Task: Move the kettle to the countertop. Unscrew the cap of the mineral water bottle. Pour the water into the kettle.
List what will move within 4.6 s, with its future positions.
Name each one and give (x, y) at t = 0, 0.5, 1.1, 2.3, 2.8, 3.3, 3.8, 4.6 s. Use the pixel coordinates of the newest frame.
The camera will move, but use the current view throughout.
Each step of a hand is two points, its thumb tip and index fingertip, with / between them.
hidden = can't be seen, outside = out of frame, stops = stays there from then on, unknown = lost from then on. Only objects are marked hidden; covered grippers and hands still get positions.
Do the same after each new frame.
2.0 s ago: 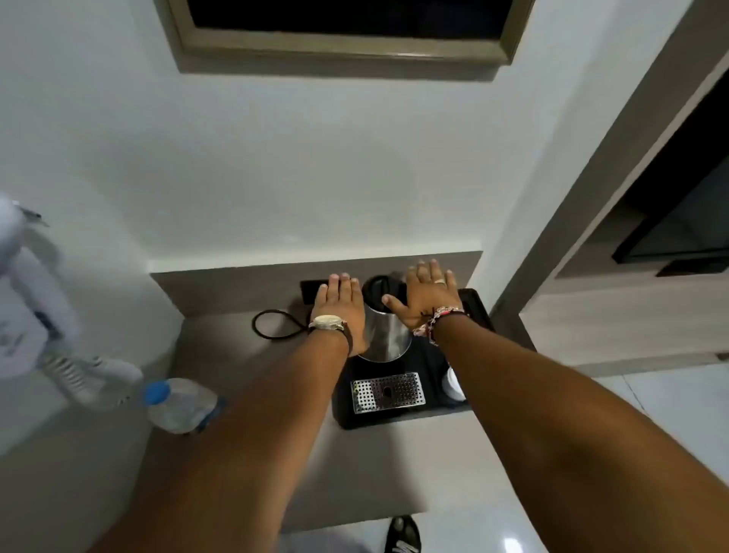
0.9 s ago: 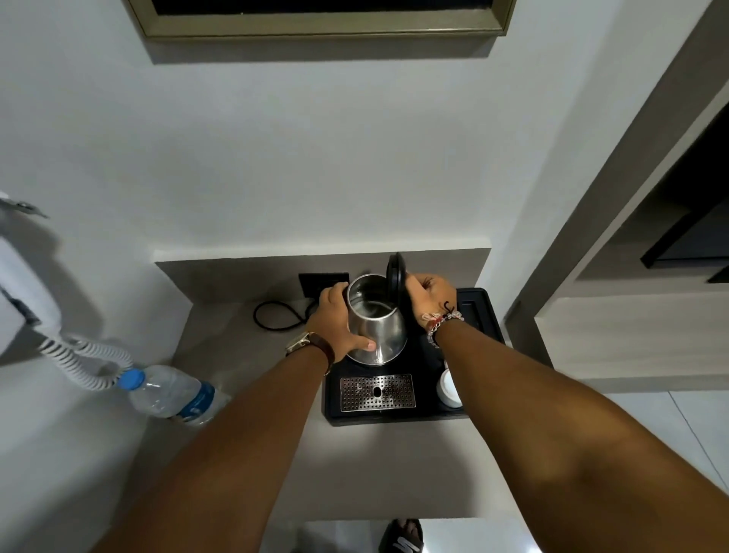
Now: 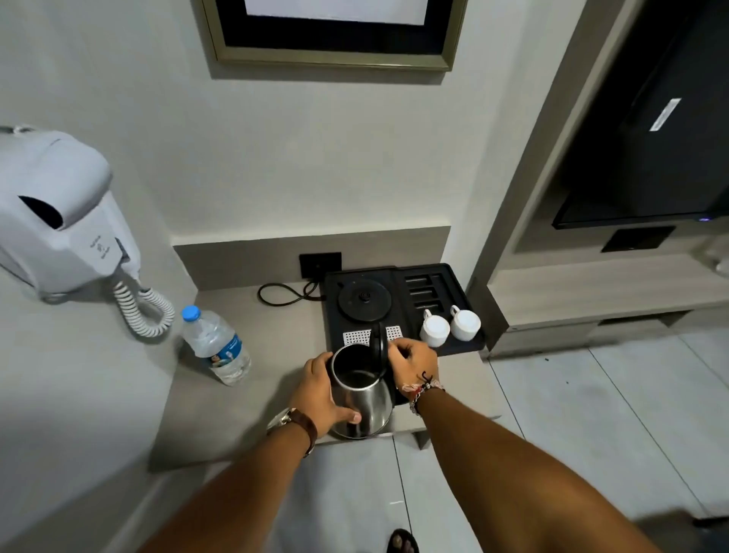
clear plastic water bottle with blue label: (218, 347) (218, 347) (218, 347) (218, 347) (218, 347) (218, 347) (220, 345) (270, 339)
small blue bottle cap: (190, 312) (190, 312) hidden (195, 313) (209, 303) (317, 411) stops
left hand: (360, 418)/(333, 355) (362, 424)/(334, 363) (206, 324)/(193, 293) (198, 315)/(189, 309) (214, 310)/(201, 302) (318, 417)/(305, 408) (251, 348)/(202, 333) (278, 353)/(304, 330)
right hand: (389, 347)/(385, 359) (388, 349)/(378, 354) (347, 396)/(377, 360) (342, 394)/(377, 359) (343, 392)/(376, 356) stops

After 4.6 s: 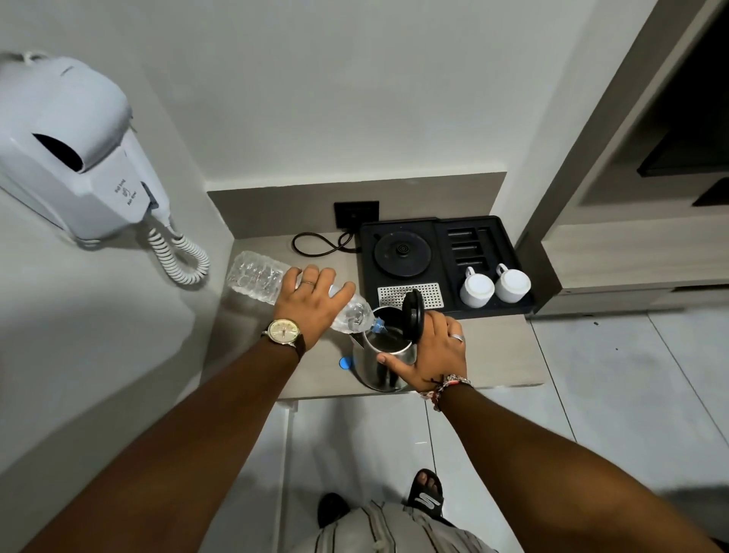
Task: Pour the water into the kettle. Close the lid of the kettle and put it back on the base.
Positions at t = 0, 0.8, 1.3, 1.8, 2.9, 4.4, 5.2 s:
clear plastic water bottle with blue label: (302, 293) (300, 294) (307, 316) (304, 306) (299, 316) stops
small blue bottle cap: (345, 363) (345, 363) (345, 363) (345, 363) hidden (332, 340) (287, 285)
left hand: (310, 307)/(337, 285) (306, 309)/(333, 286) (311, 334)/(331, 293) (326, 324)/(288, 292) (384, 381)/(378, 300) (335, 353)/(326, 339) (296, 287)/(285, 278)
right hand: (381, 350)/(418, 319) (381, 349)/(418, 318) (381, 348)/(419, 318) (381, 355)/(423, 300) (390, 372)/(399, 308) (358, 346)/(373, 307) (355, 350)/(369, 312)

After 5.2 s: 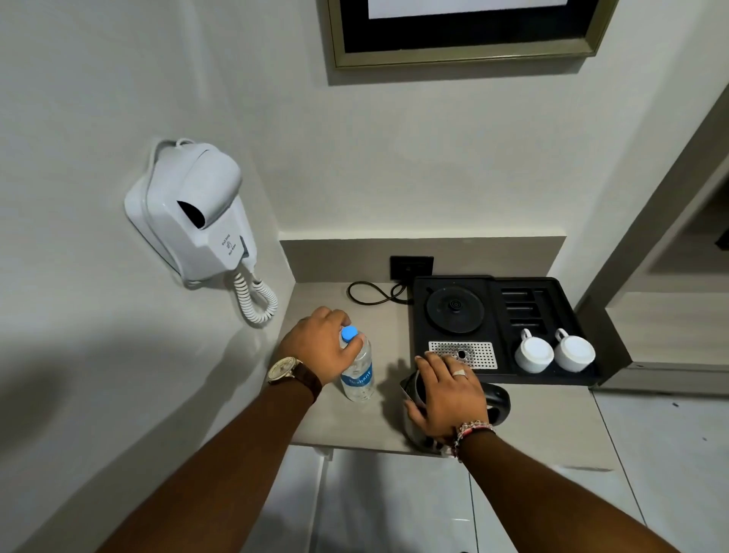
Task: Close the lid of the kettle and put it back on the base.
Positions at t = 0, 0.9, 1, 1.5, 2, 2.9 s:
stainless steel kettle with black lid: (431, 408) (443, 407) (445, 406) (457, 382) (475, 280) (473, 282)
left hand: (357, 336)/(347, 327) (448, 430)/(429, 343) (453, 438)/(432, 351) (470, 408)/(454, 325) (489, 298)/(465, 242) (489, 255)/(466, 236)
right hand: (407, 404)/(422, 366) (480, 378)/(487, 386) (480, 379)/(489, 399) (502, 342)/(503, 368) (507, 247)/(511, 270) (507, 296)/(514, 254)

